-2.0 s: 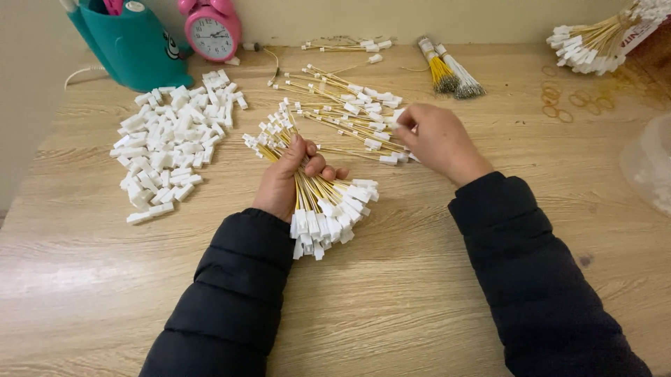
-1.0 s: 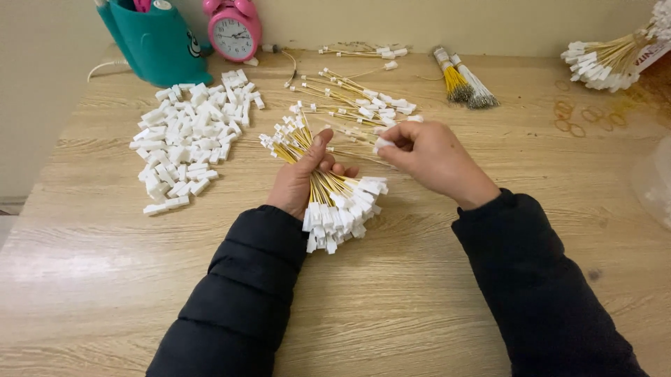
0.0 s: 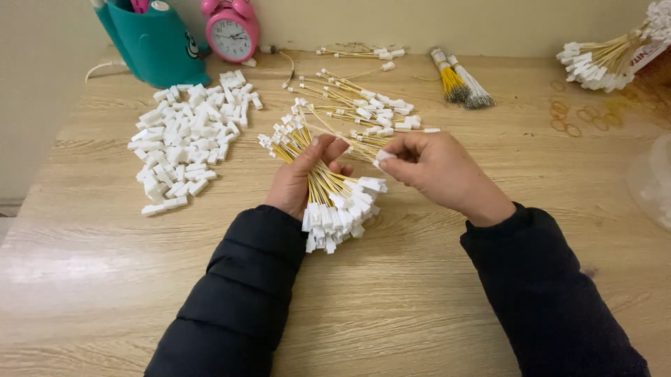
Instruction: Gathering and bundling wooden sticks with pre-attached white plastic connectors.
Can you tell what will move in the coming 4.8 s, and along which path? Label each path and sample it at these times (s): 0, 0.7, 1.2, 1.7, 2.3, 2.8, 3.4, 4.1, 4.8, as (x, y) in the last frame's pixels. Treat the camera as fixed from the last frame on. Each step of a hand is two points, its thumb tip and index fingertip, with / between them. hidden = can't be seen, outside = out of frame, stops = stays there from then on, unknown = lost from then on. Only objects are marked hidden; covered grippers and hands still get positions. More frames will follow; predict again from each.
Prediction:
bundle of yellow sticks with white connectors: (322, 183) (305, 183) (309, 187) (308, 188) (278, 197) (290, 193) (303, 195) (291, 190) (294, 191)
yellow stick with white connectors: hidden hidden hidden hidden (317, 142) (330, 118) (332, 168) hidden hidden
left hand: (319, 141)/(333, 135) (298, 136)/(312, 142) (305, 140)/(318, 147) (305, 139)/(318, 146) (269, 146)/(284, 152) (287, 144)/(300, 145) (301, 147)/(313, 148) (277, 143)/(293, 145) (282, 143)/(300, 144)
right hand: (383, 165)/(382, 154) (414, 164)/(412, 159) (397, 173)/(401, 167) (404, 149)/(402, 145) (331, 161)/(342, 157) (353, 155)/(357, 148) (371, 181)/(369, 171) (400, 127)/(391, 120) (376, 136)/(368, 127)

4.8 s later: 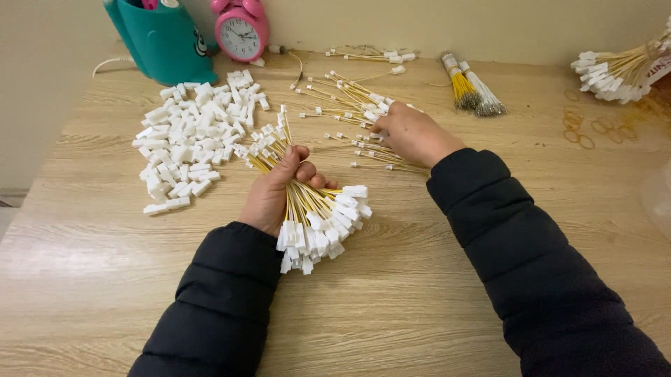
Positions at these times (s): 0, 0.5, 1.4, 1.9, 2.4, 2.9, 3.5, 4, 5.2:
bundle of yellow sticks with white connectors: (301, 197) (302, 196) (295, 194) (299, 200) (298, 206) (301, 205) (302, 204) (302, 203) (319, 200)
yellow stick with white connectors: hidden hidden hidden hidden (400, 178) (399, 172) (404, 175) (405, 143) (357, 184)
left hand: (291, 148)/(309, 149) (292, 147)/(309, 150) (274, 141)/(296, 156) (282, 145)/(301, 159) (283, 147)/(304, 164) (287, 149)/(306, 165) (290, 150)/(310, 164) (292, 149)/(312, 164) (304, 151)/(324, 165)
right hand: (386, 142)/(378, 133) (387, 146)/(391, 133) (417, 140)/(410, 127) (398, 172)/(401, 170) (443, 164)/(442, 163) (433, 185)/(430, 176) (438, 183)/(439, 174) (437, 165)/(439, 159) (394, 202)/(387, 173)

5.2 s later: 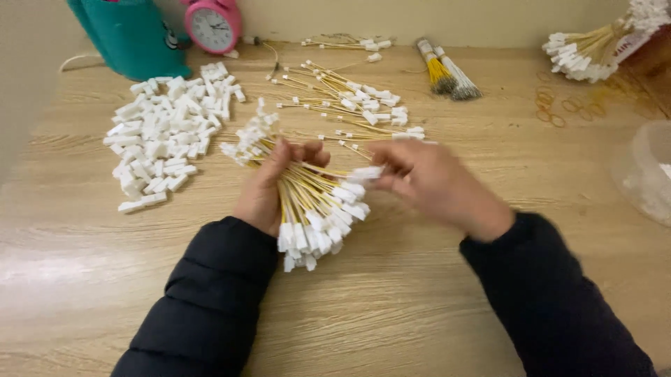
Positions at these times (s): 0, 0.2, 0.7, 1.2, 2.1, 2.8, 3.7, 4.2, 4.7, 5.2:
bundle of yellow sticks with white connectors: (300, 191) (288, 190) (293, 191) (293, 192) (317, 205) (325, 202) (301, 194) stops
yellow stick with white connectors: hidden (393, 164) (394, 160) (401, 166) (389, 159) (350, 167) hidden hidden hidden hidden
yellow stick with white connectors: hidden hidden hidden hidden hidden (383, 140) (378, 142) (366, 127) (389, 158) (373, 148)
left hand: (281, 142)/(302, 155) (257, 136)/(282, 151) (280, 140)/(290, 151) (281, 142)/(293, 149) (321, 161)/(332, 144) (332, 166)/(334, 147) (283, 141)/(300, 150) (285, 143)/(302, 153) (289, 144)/(305, 155) (289, 145)/(307, 156)
right hand: (374, 188)/(366, 160) (437, 167)/(435, 162) (420, 170)/(426, 166) (431, 174)/(436, 168) (409, 178)/(406, 166) (379, 191)/(376, 182) (423, 156)/(427, 142) (396, 133)/(399, 127) (422, 159)/(421, 150) (401, 147)/(401, 128)

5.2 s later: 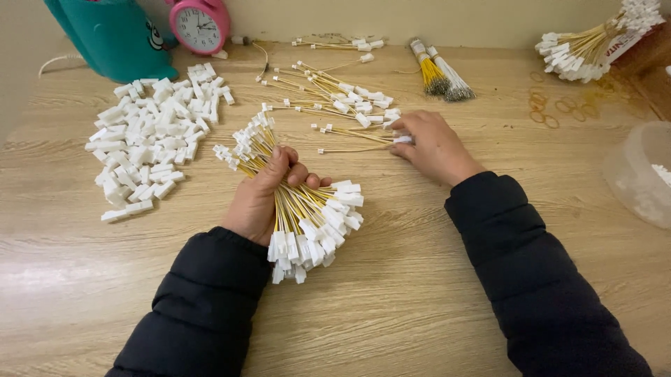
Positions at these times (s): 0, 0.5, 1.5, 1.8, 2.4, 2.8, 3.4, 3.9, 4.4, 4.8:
bundle of yellow sticks with white connectors: (292, 201) (299, 202) (308, 201) (305, 200) (313, 221) (196, 207) (258, 210) (293, 172) (284, 163) (274, 157)
yellow stick with white connectors: (365, 148) (357, 128) (339, 161) (329, 173) hidden hidden hidden hidden hidden hidden
yellow stick with white connectors: hidden hidden hidden hidden hidden (327, 181) (325, 137) (318, 145) hidden hidden
left hand: (278, 148)/(296, 159) (293, 151)/(310, 150) (312, 162)/(316, 142) (293, 150)/(314, 148) (320, 176)/(320, 168) (160, 147)/(178, 151) (241, 159)/(261, 155) (289, 121)/(303, 114) (271, 114)/(282, 110) (249, 109)/(258, 102)
right hand: (393, 147)/(393, 128) (391, 150)/(388, 138) (362, 178)/(354, 169) (357, 183)/(342, 173) (276, 130)/(248, 114) (357, 188)/(358, 170) (360, 136)/(359, 134) (346, 164)/(337, 158) (341, 138)/(337, 131) (359, 163)/(353, 161)

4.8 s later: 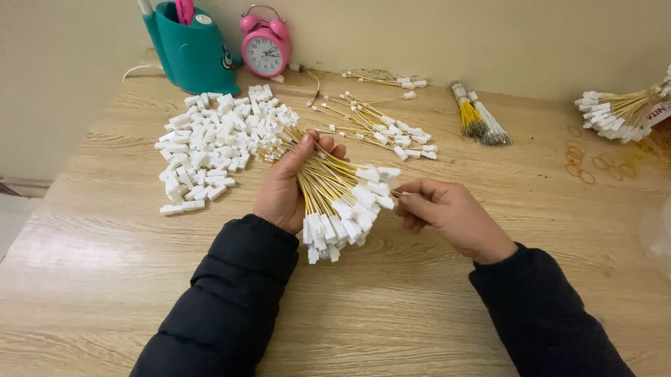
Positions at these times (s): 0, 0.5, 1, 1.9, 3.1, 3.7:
bundle of yellow sticks with white connectors: (325, 183) (328, 186) (337, 200) (332, 197) stops
yellow stick with white connectors: hidden hidden hidden (370, 104) (369, 152) (355, 182)
left hand: (310, 139)/(319, 133) (313, 139)/(321, 160) (338, 155)/(347, 156) (313, 146)/(329, 150) (322, 153)/(338, 148) (324, 154)/(339, 155)
right hand: (401, 199)/(395, 195) (498, 161)/(485, 158) (385, 191)/(382, 185) (393, 131)/(399, 130) (399, 171)/(398, 165) (401, 167)/(389, 162)

